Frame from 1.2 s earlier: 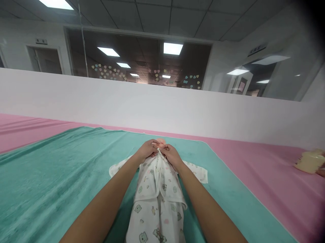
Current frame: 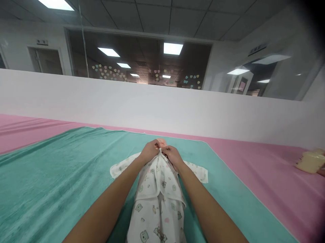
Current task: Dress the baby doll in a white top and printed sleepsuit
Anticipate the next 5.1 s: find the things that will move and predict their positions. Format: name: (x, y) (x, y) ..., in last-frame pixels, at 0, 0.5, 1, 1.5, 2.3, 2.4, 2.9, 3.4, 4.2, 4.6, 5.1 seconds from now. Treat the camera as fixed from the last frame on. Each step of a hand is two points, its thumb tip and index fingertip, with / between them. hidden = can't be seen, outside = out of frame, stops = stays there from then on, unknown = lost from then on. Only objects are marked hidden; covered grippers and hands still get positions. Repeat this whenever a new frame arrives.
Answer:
left hand: (157, 150)/(160, 148) (159, 150)/(160, 148) (159, 148)/(162, 148) (160, 150)/(161, 151) (159, 150)/(162, 152) (159, 150)/(163, 152) (159, 153)/(162, 154) (155, 157)/(160, 153) (157, 159)/(160, 157) (160, 160)/(162, 159) (161, 159)/(161, 160)
right hand: (163, 150)/(162, 151) (162, 150)/(162, 152) (163, 149)/(163, 150) (162, 151)/(163, 150) (165, 150)/(163, 151) (165, 150)/(163, 150) (166, 155)/(163, 154) (168, 162)/(161, 155) (162, 163)/(164, 161) (164, 160)/(164, 163) (165, 158)/(163, 161)

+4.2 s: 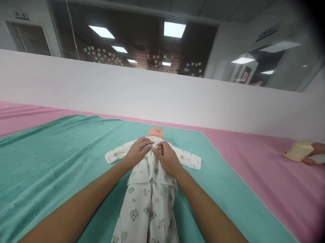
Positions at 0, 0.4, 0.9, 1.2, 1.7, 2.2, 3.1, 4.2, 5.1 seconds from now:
right hand: (155, 149)/(157, 148) (157, 146)/(158, 150) (158, 144)/(156, 148) (158, 145)/(157, 147) (158, 146)/(157, 147) (154, 148)/(156, 147) (156, 148)/(157, 145) (157, 147)/(157, 146) (149, 159)/(157, 159)

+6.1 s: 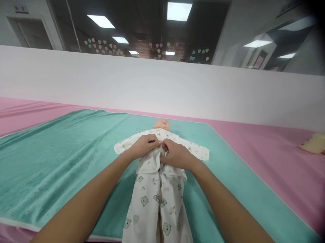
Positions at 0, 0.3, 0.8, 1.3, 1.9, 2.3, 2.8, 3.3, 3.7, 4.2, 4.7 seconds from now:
left hand: (162, 141)/(156, 148) (164, 148)/(159, 150) (163, 145)/(160, 150) (163, 144)/(160, 150) (163, 145)/(159, 150) (162, 143)/(159, 149) (162, 146)/(161, 151) (158, 146)/(158, 150) (159, 145)/(159, 148) (160, 144)/(160, 146) (159, 142)/(159, 146)
right hand: (162, 156)/(167, 152) (164, 152)/(168, 153) (166, 146)/(167, 148) (165, 145)/(164, 149) (165, 148)/(164, 148) (162, 150)/(167, 149) (162, 149)/(169, 151) (161, 149)/(166, 149) (163, 148)/(164, 146) (161, 148)/(160, 146) (162, 145)/(161, 148)

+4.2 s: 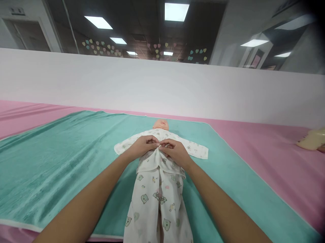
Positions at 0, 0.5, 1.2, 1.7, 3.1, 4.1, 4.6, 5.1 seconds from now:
left hand: (160, 144)/(159, 146) (159, 141)/(159, 146) (157, 139)/(156, 144) (143, 137)/(142, 132) (127, 140)/(122, 144) (119, 138)/(118, 136) (118, 136)/(113, 132) (112, 135)/(108, 129)
right hand: (161, 148)/(160, 146) (162, 145)/(161, 148) (162, 145)/(162, 148) (176, 139)/(175, 134) (201, 144)/(204, 148) (199, 145)/(203, 149) (203, 143)/(207, 148) (207, 142)/(210, 145)

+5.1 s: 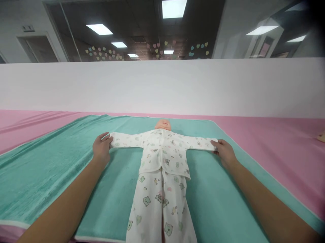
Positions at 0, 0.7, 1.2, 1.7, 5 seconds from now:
left hand: (114, 138)/(109, 133) (117, 148)/(118, 141) (130, 141)/(130, 135) (139, 145)/(140, 135) unknown
right hand: (211, 141)/(215, 144) (210, 147)/(213, 146) (201, 144)/(200, 137) (190, 149)/(190, 139) unknown

